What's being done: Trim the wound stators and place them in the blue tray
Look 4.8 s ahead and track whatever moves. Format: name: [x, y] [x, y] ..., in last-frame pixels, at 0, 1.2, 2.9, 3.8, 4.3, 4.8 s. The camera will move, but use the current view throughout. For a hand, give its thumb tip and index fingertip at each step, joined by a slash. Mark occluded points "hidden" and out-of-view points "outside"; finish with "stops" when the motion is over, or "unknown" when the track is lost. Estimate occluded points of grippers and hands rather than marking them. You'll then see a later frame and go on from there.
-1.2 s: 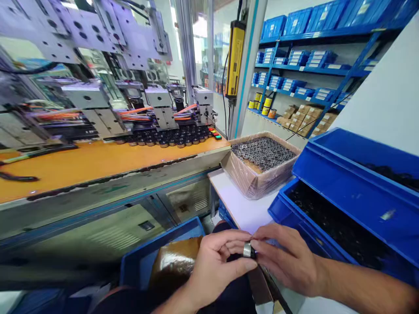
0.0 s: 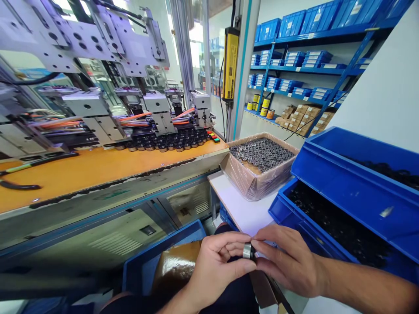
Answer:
silver stator core with black insert: [248, 252] [253, 249] [227, 241] hidden hidden outside
left hand: [258, 269]/[253, 240] [265, 267]/[254, 240] [239, 257]/[233, 232] unknown

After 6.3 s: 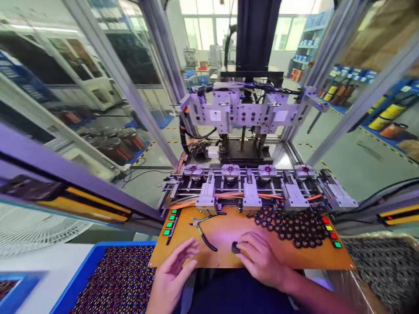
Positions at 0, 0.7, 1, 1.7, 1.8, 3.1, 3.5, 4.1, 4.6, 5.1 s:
silver stator core with black insert: [236, 248] [277, 234] hidden hidden hidden hidden hidden hidden hidden hidden
black-handled cutting pliers: [203, 229] [203, 229] [203, 229] [209, 235] [210, 235] [234, 192] [196, 163] [194, 164] [196, 152] [238, 163]
left hand: [194, 258]/[193, 240] [211, 250]/[210, 248] [206, 255]/[206, 253] [196, 262]/[202, 253] [196, 255]/[205, 248] [205, 243]/[205, 251] unknown
right hand: [240, 250]/[237, 249] [278, 247]/[271, 237] [243, 249]/[239, 239] [218, 246]/[212, 233] [216, 246]/[210, 240] [229, 193]/[224, 191] [182, 165]/[191, 169] [184, 166]/[189, 169] [187, 157]/[192, 161] [230, 164]/[233, 167]

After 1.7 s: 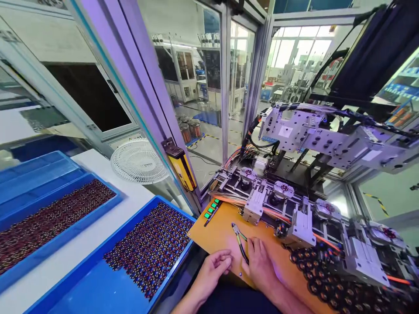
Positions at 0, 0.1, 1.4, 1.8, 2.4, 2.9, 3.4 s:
black-handled cutting pliers: [240, 240] [242, 240] [298, 216] [263, 171] [258, 170] [267, 162] [303, 187]
left hand: [232, 258]/[234, 253] [234, 252]/[238, 251] [240, 246]/[236, 253] unknown
right hand: [246, 256]/[244, 240] [246, 255]/[242, 245] [299, 215]/[285, 208] [254, 168]/[257, 174] [250, 169]/[254, 173] [260, 163]/[260, 168] [295, 185]/[298, 189]

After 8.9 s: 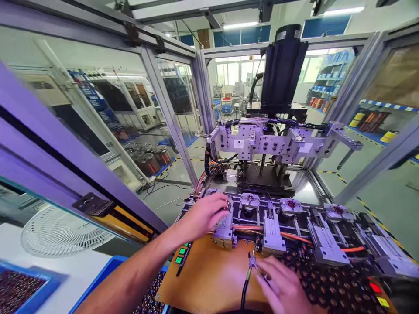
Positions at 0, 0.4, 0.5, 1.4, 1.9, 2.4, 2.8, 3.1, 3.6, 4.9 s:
copper-wound stator: hidden [242, 256] [241, 265] hidden hidden hidden hidden hidden hidden hidden
copper-wound stator: [250, 198] [250, 198] [250, 198] [250, 198] [250, 198] [250, 198] [250, 198] [250, 198] [247, 200] [215, 269]
left hand: [227, 211]/[228, 210] [234, 266]/[241, 270] [234, 276]/[240, 279] outside outside [200, 272]/[192, 292] [248, 206]/[250, 201] [247, 206]/[250, 202] [245, 209]/[245, 206] [219, 272]/[220, 263]
right hand: [259, 278]/[252, 267] [245, 266]/[241, 259] [246, 271]/[239, 266] [287, 305]/[285, 297] outside [334, 280]/[327, 272] [299, 212]/[292, 203] [295, 213]/[289, 208] [291, 210]/[291, 211] [341, 218]/[334, 215]

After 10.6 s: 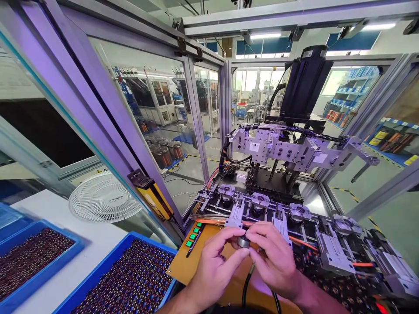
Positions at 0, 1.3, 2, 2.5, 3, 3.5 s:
silver stator core with black insert: [244, 242] [230, 254] [217, 250] [226, 186] stops
left hand: [246, 250]/[244, 234] [230, 264]/[242, 249] [218, 258]/[222, 241] [209, 254]/[205, 242] [210, 259]/[206, 248] [210, 260]/[207, 249]
right hand: [253, 245]/[245, 239] [235, 261]/[221, 268] [217, 251]/[213, 261] [228, 187]/[228, 192] stops

